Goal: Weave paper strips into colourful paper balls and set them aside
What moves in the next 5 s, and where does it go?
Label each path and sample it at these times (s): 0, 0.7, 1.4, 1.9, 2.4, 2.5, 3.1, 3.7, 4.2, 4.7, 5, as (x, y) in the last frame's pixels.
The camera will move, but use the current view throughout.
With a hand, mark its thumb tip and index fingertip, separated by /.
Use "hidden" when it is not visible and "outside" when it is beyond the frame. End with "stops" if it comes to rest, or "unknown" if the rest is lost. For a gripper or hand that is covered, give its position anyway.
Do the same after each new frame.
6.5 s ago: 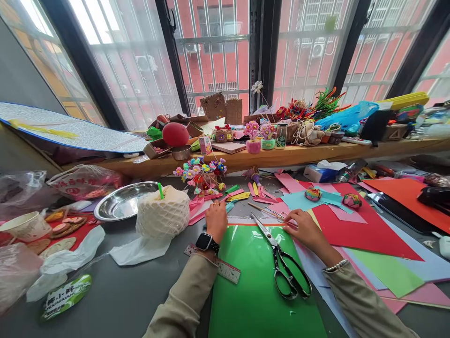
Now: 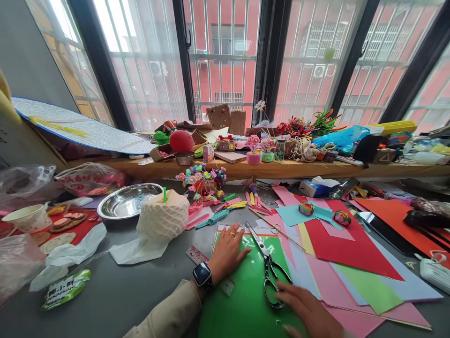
black-handled scissors: (269, 265) (274, 243) (283, 231) hidden hidden hidden hidden hidden hidden hidden hidden
plastic pack of coloured paper with green front: (247, 285) (247, 285) (247, 285) (250, 269) (254, 270) (255, 269) (255, 267) stops
left hand: (248, 252)/(244, 232) (249, 251)/(244, 235) (250, 251)/(245, 230) (251, 251)/(247, 229) (246, 244)/(249, 240) (246, 243)/(249, 240) (245, 243)/(249, 239) (246, 243)/(250, 236) (247, 242)/(250, 232) stops
right hand: (279, 314)/(266, 286) (280, 263)/(262, 245) (283, 236)/(279, 229) (256, 240)/(253, 233) (263, 234)/(258, 235) (262, 233)/(257, 233) (257, 232)/(253, 231) (254, 238)/(254, 237) (248, 229)/(250, 233) (250, 229)/(250, 235) (251, 228)/(245, 230)

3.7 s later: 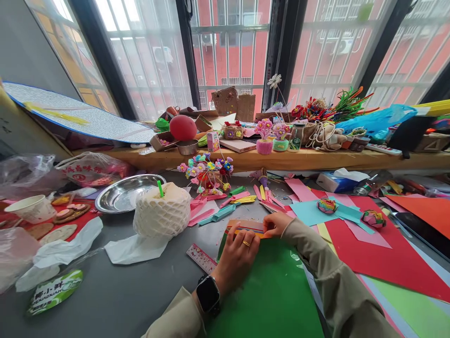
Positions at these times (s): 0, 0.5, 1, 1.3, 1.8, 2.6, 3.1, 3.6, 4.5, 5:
left hand: (255, 245)/(260, 238) (256, 244)/(260, 234) (255, 243)/(262, 229) (257, 245)/(262, 231) (256, 245)/(262, 235) (254, 248)/(258, 244) (247, 249)/(259, 239) (250, 249)/(262, 235) (252, 248)/(260, 236) (256, 249)/(262, 239)
right hand: (264, 238)/(264, 236) (257, 229)/(260, 232) (260, 229)/(259, 235) (261, 229)/(254, 228) (263, 232)/(258, 228) (260, 234)/(256, 233) (258, 239)/(256, 236) (255, 238)/(254, 239) (256, 239)/(259, 240) (258, 230)/(264, 237)

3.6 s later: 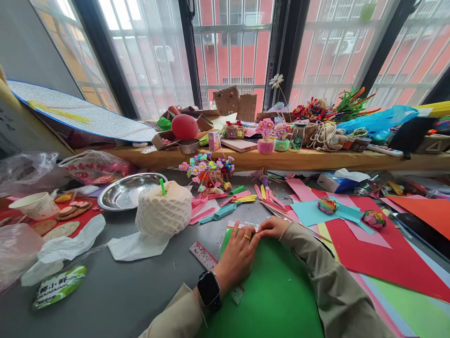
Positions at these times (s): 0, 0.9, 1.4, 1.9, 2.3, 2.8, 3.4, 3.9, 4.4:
plastic pack of coloured paper with green front: (269, 285) (268, 285) (269, 285) (269, 286) (269, 280) (268, 275) stops
right hand: (256, 237)/(255, 238) (257, 238)/(259, 239) (259, 229)/(264, 236) unknown

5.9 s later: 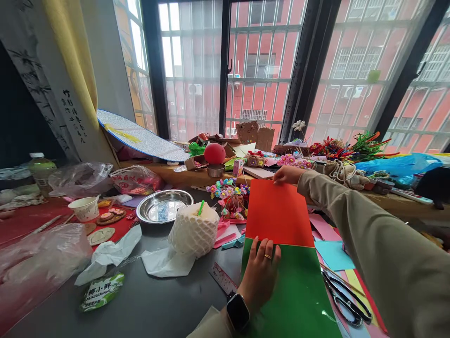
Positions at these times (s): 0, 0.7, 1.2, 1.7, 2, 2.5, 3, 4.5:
plastic pack of coloured paper with green front: (287, 296) (288, 294) (301, 270) stops
orange-red paper sheet: (278, 214) (302, 178) (316, 280) (302, 306) (307, 307) (288, 309) (295, 327) outside
left hand: (274, 261)/(280, 248) (291, 307)/(285, 269) (236, 227)/(263, 235) (237, 312)/(244, 276) (242, 318)/(247, 271) outside/(286, 295) (280, 323)/(278, 297) (277, 302)/(281, 281)
right hand: (272, 186)/(275, 187) (339, 155)/(336, 154) unknown

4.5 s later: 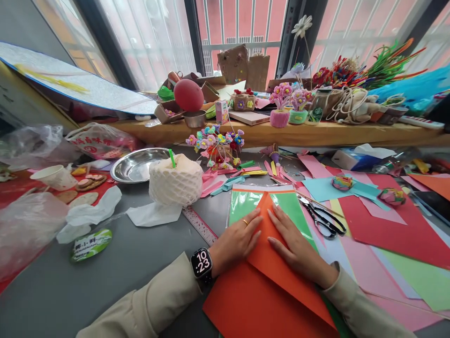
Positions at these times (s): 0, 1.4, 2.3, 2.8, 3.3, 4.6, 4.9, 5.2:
left hand: (259, 234)/(264, 218) (254, 222)/(250, 197) (231, 208)/(239, 192) (266, 254)/(267, 218) (268, 261)/(279, 239) (262, 232)/(264, 227) (266, 245)/(271, 232) (265, 242)/(269, 238)
right hand: (270, 241)/(267, 211) (282, 249)/(272, 215) (275, 273)/(263, 227) (280, 263)/(266, 230) (263, 220)/(261, 201) (249, 206)/(255, 208) (257, 198)/(260, 205) (259, 197)/(261, 203)

